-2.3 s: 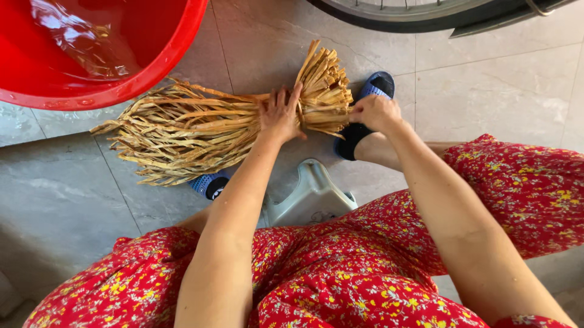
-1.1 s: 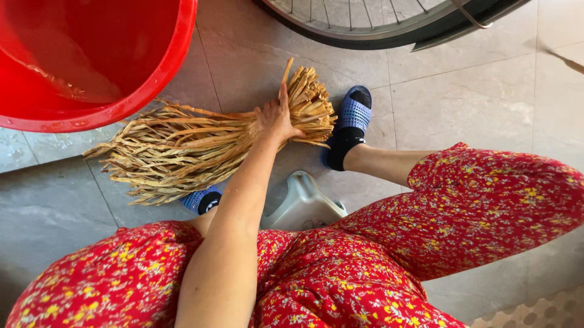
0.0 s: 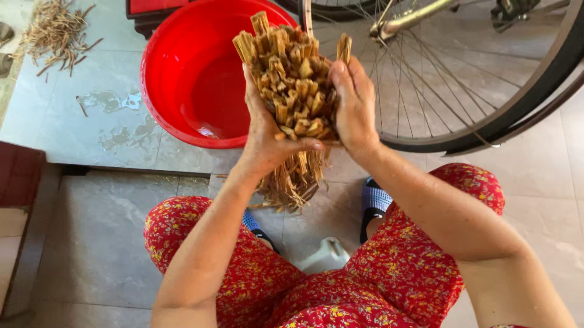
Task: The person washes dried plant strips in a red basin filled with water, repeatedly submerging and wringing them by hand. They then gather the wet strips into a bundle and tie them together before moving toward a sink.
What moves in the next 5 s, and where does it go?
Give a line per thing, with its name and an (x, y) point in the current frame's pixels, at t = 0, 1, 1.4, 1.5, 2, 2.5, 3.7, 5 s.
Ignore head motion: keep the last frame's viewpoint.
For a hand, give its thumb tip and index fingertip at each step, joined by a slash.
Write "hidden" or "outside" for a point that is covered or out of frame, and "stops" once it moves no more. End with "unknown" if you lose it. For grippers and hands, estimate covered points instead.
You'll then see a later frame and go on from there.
bundle of dried plant strips: (294, 114) (291, 117) (284, 115) (287, 119) (338, 157) (307, 136) (283, 121) (327, 150)
single dried plant strip: (344, 50) (353, 151) (365, 138) (371, 113) (304, 99) (265, 54) (349, 99) (278, 105)
left hand: (323, 143)/(244, 61) (305, 146)/(259, 57) (303, 133)/(250, 57) (305, 142)/(268, 65) (334, 196)/(331, 99) (300, 176)/(292, 84) (283, 131)/(262, 64) (335, 139)/(302, 83)
right hand: (340, 58)/(333, 73) (308, 135)/(302, 80) (351, 90)/(329, 70) (367, 53)/(344, 53) (316, 86)/(307, 82) (330, 96)/(320, 95) (393, 122)/(377, 117) (307, 147)/(316, 145)

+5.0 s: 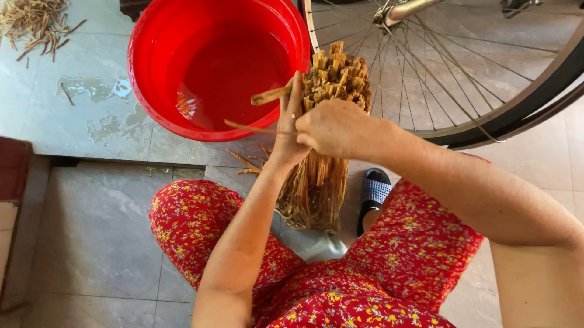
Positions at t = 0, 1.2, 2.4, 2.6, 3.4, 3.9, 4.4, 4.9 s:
bundle of dried plant strips: (324, 141) (328, 158) (307, 154) (313, 152) (312, 149) (312, 152) (310, 158) (299, 157)
single dried plant strip: (272, 96) (308, 146) (293, 171) (269, 105) (273, 106) (284, 119) hidden hidden
left hand: (332, 129)/(296, 72) (299, 114)/(304, 106) (257, 98)/(271, 109) (268, 109)/(280, 121) (268, 112)/(277, 130) (278, 127)/(287, 145) (292, 139)/(300, 150) (295, 133)/(293, 129)
right hand: (303, 138)/(312, 136) (308, 99)/(313, 103) (298, 71)/(296, 80) (308, 75)/(308, 82) (308, 61)/(304, 65) (308, 63)/(303, 65) (303, 70)/(299, 72) (319, 77)/(315, 74)

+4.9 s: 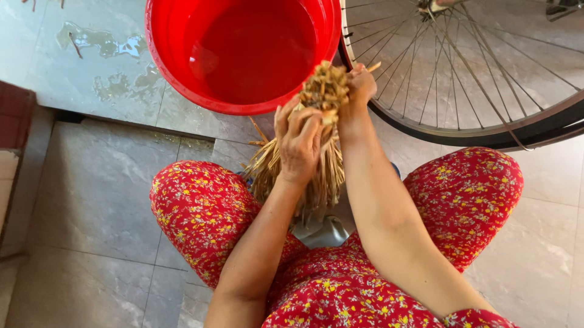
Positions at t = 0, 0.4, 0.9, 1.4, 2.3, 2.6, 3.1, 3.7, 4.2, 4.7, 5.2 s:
bundle of dried plant strips: (318, 146) (312, 146) (312, 149) (311, 150) (314, 154) (312, 156) (316, 155) (323, 155) (326, 155) (322, 135) (306, 80)
left hand: (320, 120)/(318, 116) (311, 106)/(309, 99) (305, 113)/(316, 99) (320, 114)/(312, 106) (327, 126)/(324, 123) (333, 134)/(328, 133) (337, 138)/(334, 135) (330, 125)/(331, 121) (328, 128)/(321, 115) (335, 131)/(307, 81) (286, 73)/(271, 18)
right hand: (350, 63)/(346, 60) (327, 113)/(326, 108) (321, 115)/(329, 102) (324, 115)/(328, 113) (331, 115)/(329, 106) (335, 119)/(328, 109) (342, 121)/(338, 110) (346, 114)/(350, 111) (345, 113)/(349, 109) (348, 100)/(350, 94) (328, 116)/(340, 50)

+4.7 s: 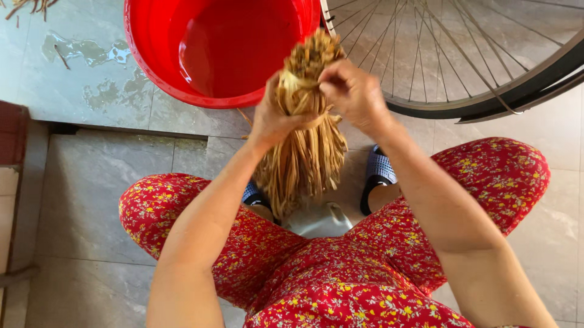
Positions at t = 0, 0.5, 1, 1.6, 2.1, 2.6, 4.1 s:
bundle of dried plant strips: (303, 123) (275, 68) (282, 60) (237, 68) (180, 42) (90, 61) (64, 40)
left hand: (315, 117)/(283, 69) (247, 61)/(230, 5) (265, 73)/(241, 20) (123, 31)/outside (150, 41)/(78, 2) (83, 71)/outside (115, 83)/(42, 79)
right hand: (324, 85)/(326, 78) (303, 103)/(307, 33) (307, 64)/outside (292, 75)/(293, 28) (294, 101)/(286, 50) (298, 93)/(285, 63) (321, 120)/(313, 109)

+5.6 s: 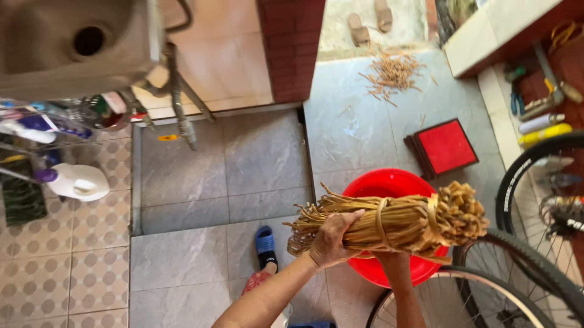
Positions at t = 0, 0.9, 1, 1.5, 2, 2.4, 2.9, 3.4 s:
bundle of dried plant strips: (392, 223) outside outside outside outside outside outside outside
left hand: (365, 246)/(360, 210) (253, 113)/(149, 38) (241, 99)/(141, 40) (204, 53)/(142, 31) (196, 53)/(146, 33) (210, 55)/(161, 43) (208, 41)/(140, 32) (152, 30)/outside
right hand: (368, 245)/(375, 229) outside outside outside (204, 16)/outside (211, 10)/outside outside outside

